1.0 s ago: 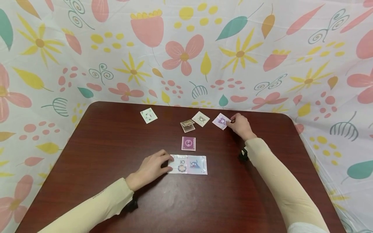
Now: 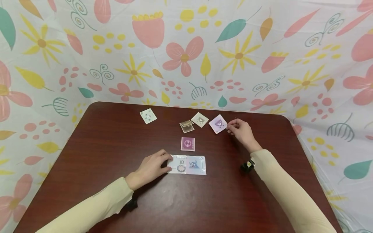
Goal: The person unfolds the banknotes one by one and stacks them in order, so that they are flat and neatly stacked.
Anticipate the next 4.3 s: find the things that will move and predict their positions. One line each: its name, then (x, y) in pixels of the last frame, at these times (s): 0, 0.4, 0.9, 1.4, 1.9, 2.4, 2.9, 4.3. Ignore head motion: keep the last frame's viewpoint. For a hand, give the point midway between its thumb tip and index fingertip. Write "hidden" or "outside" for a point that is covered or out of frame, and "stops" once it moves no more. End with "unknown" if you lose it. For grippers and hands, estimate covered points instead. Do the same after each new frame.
light purple 5 banknote: (218, 124) (211, 136) (196, 152) (189, 153) (185, 146) (185, 147) (190, 149) (187, 146)
left hand: (178, 164) (178, 164) (182, 160) (187, 159) (185, 154) (185, 155) (182, 153) (178, 146)
right hand: (234, 125) (228, 135) (212, 147) (203, 147) (201, 152) (201, 153) (207, 150) (208, 149)

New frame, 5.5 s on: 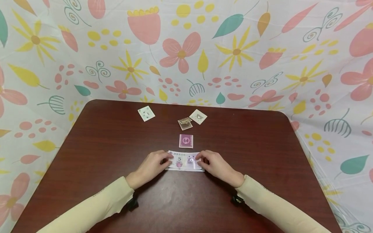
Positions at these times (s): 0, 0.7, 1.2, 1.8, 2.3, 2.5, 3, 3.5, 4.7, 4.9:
pale green 2 banknote: (146, 113) (146, 113) (146, 113) (146, 113) (146, 113) (146, 113) (147, 114) (146, 113) (152, 123) (157, 126)
left hand: (178, 160) (178, 161) (178, 162) (178, 161) (154, 125) (145, 117) (144, 112) (144, 112) (149, 120) (154, 123)

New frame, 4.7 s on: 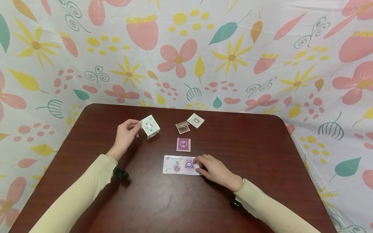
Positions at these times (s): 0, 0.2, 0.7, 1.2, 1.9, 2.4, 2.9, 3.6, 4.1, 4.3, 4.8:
pale green 2 banknote: (150, 126) (155, 129) (169, 141) (183, 157) (190, 156) (191, 154) (198, 148) (189, 148) (185, 156) (184, 161) (182, 164)
left hand: (147, 124) (151, 127) (167, 136) (184, 147) (187, 155) (181, 155) (180, 149) (177, 145) (177, 156) (176, 160) (175, 163)
right hand: (202, 166) (202, 167) (201, 164) (197, 148) (202, 148) (212, 144) (212, 145) (212, 147) (206, 156) (204, 162) (201, 164)

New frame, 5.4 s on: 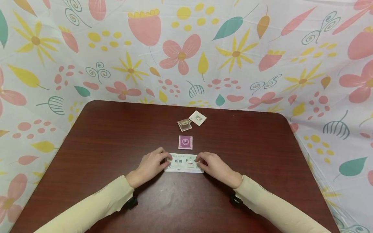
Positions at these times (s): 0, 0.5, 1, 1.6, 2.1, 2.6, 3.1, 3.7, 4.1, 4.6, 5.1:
cream 1 banknote: (198, 118) (198, 118) (197, 118) (196, 117) (199, 120) (203, 124) (205, 128) (208, 131) (209, 133) (202, 142) (196, 149)
right hand: (203, 162) (205, 150) (208, 124) (203, 114) (206, 116) (211, 120) (217, 126) (223, 133) (225, 136) (220, 144) (213, 151)

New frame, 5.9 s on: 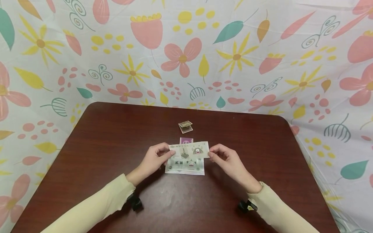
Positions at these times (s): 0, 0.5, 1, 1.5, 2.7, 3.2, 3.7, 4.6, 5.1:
cream 1 banknote: (189, 151) (190, 159) (189, 163) (186, 165) stops
left hand: (180, 154) (179, 159) (179, 160) (178, 165) stops
right hand: (214, 154) (213, 157) (209, 163) (204, 166) (205, 165) (204, 164) (200, 150) (204, 143) (203, 146)

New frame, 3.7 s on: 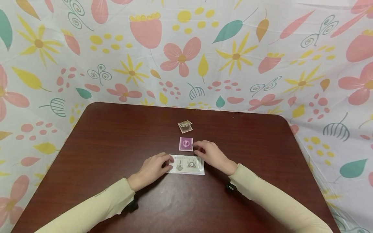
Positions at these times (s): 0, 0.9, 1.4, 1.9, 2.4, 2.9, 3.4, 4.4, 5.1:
magenta banknote: (186, 144) (190, 144) (189, 144) (191, 146) (196, 146) (196, 151) (191, 165) (186, 162) (185, 164)
left hand: (178, 165) (179, 165) (179, 165) (179, 165) (178, 165) (178, 163) (184, 152) (178, 155) (180, 162)
right hand: (199, 150) (204, 142) (203, 145) (204, 142) (207, 140) (208, 145) (203, 157) (208, 157) (204, 166)

